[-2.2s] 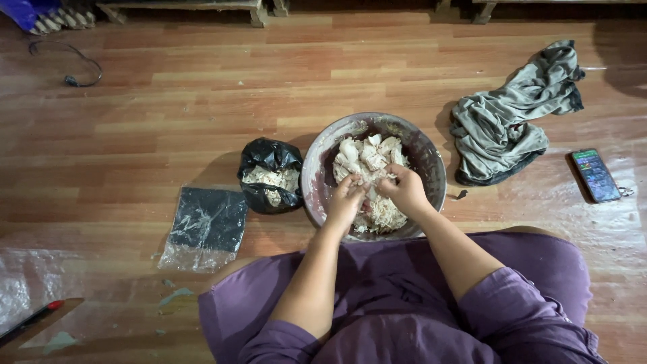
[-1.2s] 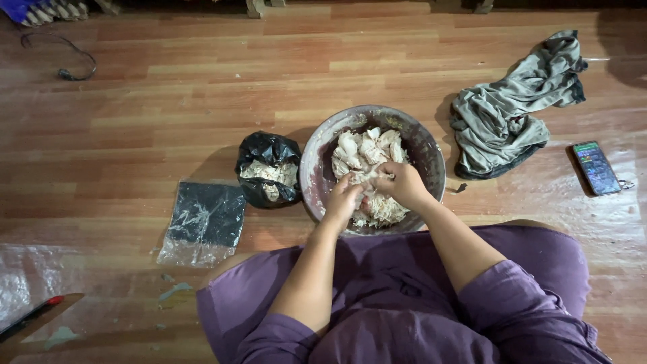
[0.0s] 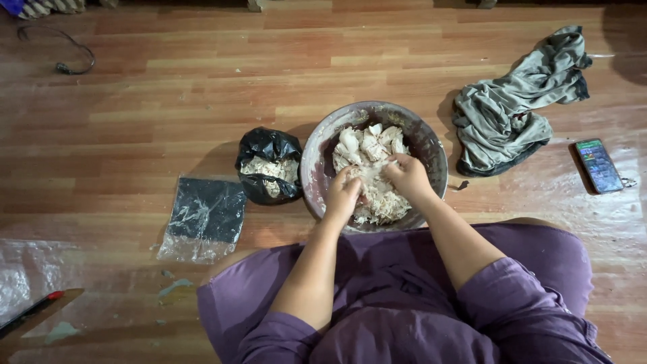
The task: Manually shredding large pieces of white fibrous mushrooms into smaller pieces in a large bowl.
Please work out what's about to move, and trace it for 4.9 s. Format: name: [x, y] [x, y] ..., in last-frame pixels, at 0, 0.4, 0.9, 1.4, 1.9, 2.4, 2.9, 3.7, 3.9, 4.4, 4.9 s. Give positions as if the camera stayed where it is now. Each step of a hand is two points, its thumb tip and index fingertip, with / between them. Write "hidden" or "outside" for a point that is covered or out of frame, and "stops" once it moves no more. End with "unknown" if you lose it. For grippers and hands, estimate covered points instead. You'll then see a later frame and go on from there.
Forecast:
white fibrous mushroom piece: [366, 176] [364, 177] [363, 177] [358, 177] [358, 174] [357, 173] [355, 176] [343, 172] [352, 175] [355, 174] [371, 172]
left hand: [364, 182]/[363, 170] [358, 183]/[355, 169] [359, 183]/[358, 171] [366, 179]/[354, 170] [365, 181]/[353, 164] [361, 178]/[348, 162] [362, 181]/[343, 158] [360, 175]/[340, 160] [362, 180]/[345, 166] [357, 179]/[353, 166] [371, 181]/[365, 163]
right hand: [388, 168]/[386, 164] [384, 172]/[381, 166] [384, 170]/[384, 163] [376, 181]/[376, 172] [377, 181]/[374, 171] [373, 184]/[373, 176] [375, 184]/[373, 176] [383, 176]/[373, 165] [374, 180]/[373, 171] [377, 181]/[377, 173] [376, 182]/[378, 166]

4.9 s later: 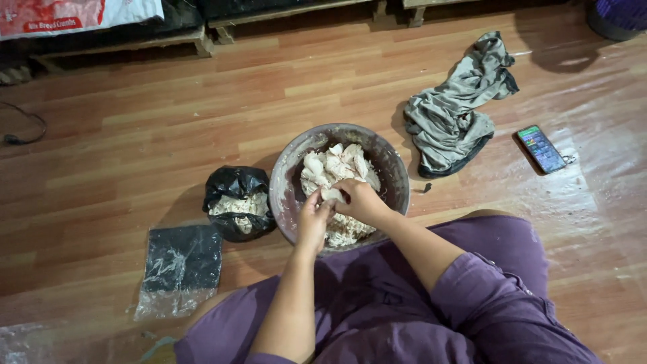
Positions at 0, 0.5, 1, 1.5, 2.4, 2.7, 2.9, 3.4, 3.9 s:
white fibrous mushroom piece: [331, 194] [328, 193] [321, 193] [317, 195] [322, 197] stops
right hand: [336, 204]/[335, 188] [339, 195]/[340, 186] [331, 199]/[331, 185] [333, 201]/[329, 189] [338, 197]/[336, 194] [336, 198]/[333, 188] [345, 187]/[339, 184] [331, 202]/[327, 194] [333, 200]/[329, 193]

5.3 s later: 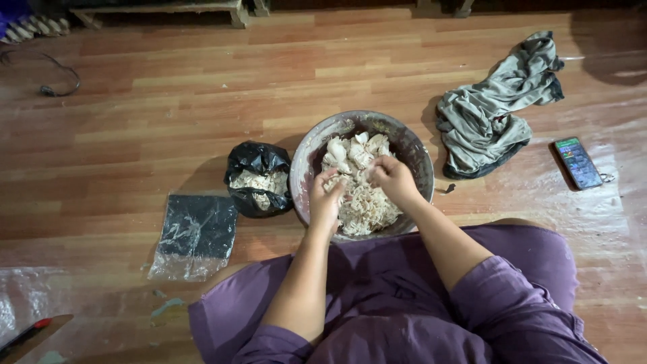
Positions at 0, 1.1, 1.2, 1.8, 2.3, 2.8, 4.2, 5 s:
white fibrous mushroom piece: [337, 182] [344, 184] [343, 182] [342, 185] [346, 181] [345, 180] [355, 178] [362, 180]
left hand: [344, 180]/[333, 169] [357, 189]/[352, 172] [359, 188]/[351, 172] [342, 186]/[338, 175] [351, 184]/[347, 176] [345, 188]/[336, 180] [363, 173]/[347, 171] [365, 184]/[365, 184]
right hand: [376, 171]/[369, 168] [359, 188]/[358, 181] [362, 185]/[354, 177] [374, 178]/[369, 171] [360, 185]/[360, 178] [360, 183]/[358, 176] [371, 181]/[372, 180] [375, 179]/[378, 181]

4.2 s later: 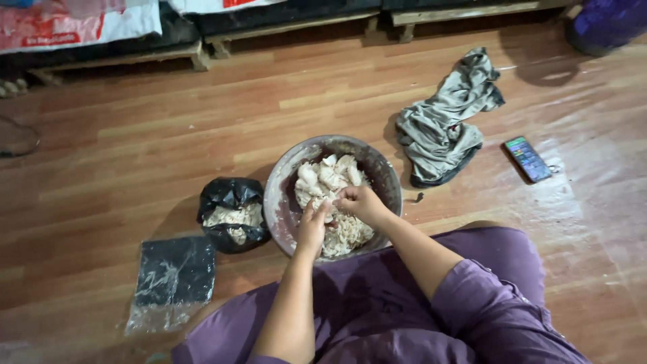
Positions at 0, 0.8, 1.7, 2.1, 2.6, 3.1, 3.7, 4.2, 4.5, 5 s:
white fibrous mushroom piece: [323, 205] [330, 206] [321, 202] [318, 209] [319, 209] [316, 211] [308, 215] [312, 212] [308, 213] [302, 213]
left hand: [330, 200]/[316, 199] [333, 210]/[333, 210] [328, 209]/[319, 203] [325, 211]/[317, 205] [324, 216]/[318, 209] [321, 211]/[316, 207] [320, 208]/[312, 206] [322, 212]/[317, 208] [323, 214]/[310, 206] [311, 214]/[306, 210]
right hand: [338, 206]/[339, 205] [343, 203]/[346, 205] [336, 206]/[334, 202] [346, 197]/[343, 193] [332, 210]/[329, 201] [332, 211]/[327, 203] [350, 191]/[342, 184] [334, 211]/[332, 203] [345, 197]/[340, 192] [344, 195]/[339, 190]

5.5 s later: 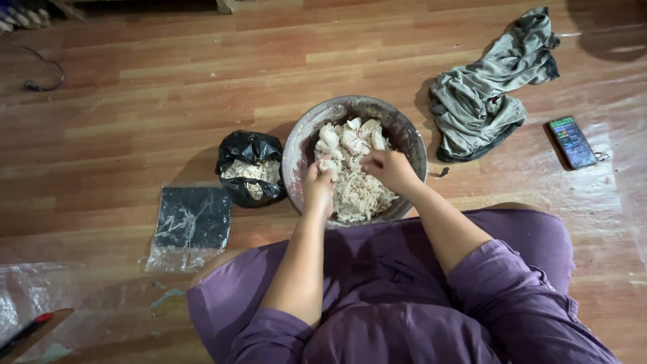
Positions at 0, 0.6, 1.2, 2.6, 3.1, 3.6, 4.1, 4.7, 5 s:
white fibrous mushroom piece: [328, 166] [343, 170] [342, 168] [343, 167] [335, 166] stops
left hand: [333, 171]/[329, 157] [341, 172]/[339, 165] [345, 176]/[340, 163] [350, 177]/[342, 158] [345, 169]/[319, 148] [344, 170]/[319, 153] [340, 171]/[318, 151] [338, 170]/[317, 151] [340, 169]/[328, 155]
right hand: [367, 170]/[362, 165] [360, 173]/[359, 170] [360, 166]/[360, 163] [369, 160]/[367, 154] [360, 168]/[357, 162] [362, 162]/[362, 156] [376, 152]/[372, 150] [365, 158]/[363, 151] [370, 161]/[360, 153]

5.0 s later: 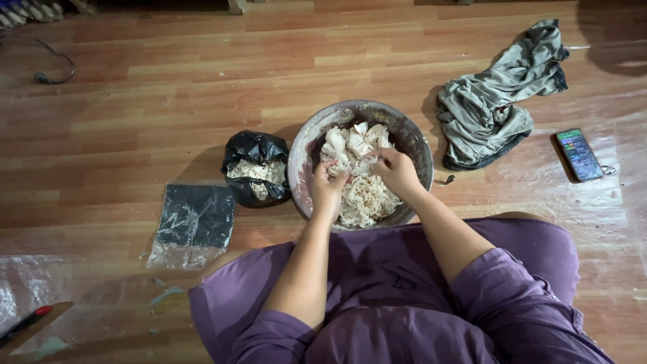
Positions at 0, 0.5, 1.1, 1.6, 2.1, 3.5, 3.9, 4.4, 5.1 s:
white fibrous mushroom piece: [337, 170] [353, 173] [371, 171] [373, 168] [378, 168] [371, 166] [372, 162] [356, 165] [338, 173]
left hand: [347, 173]/[336, 159] [357, 176]/[348, 167] [369, 178]/[368, 165] [371, 175]/[369, 161] [375, 174]/[375, 158] [366, 171]/[359, 164] [364, 169]/[363, 165] [353, 172]/[339, 161] [343, 176]/[327, 161]
right hand: [376, 165]/[367, 158] [376, 173]/[377, 165] [383, 179]/[384, 171] [385, 177]/[383, 169] [390, 178]/[387, 172] [383, 174]/[387, 177] [386, 168]/[381, 164] [370, 175]/[378, 177] [369, 181]/[369, 183]

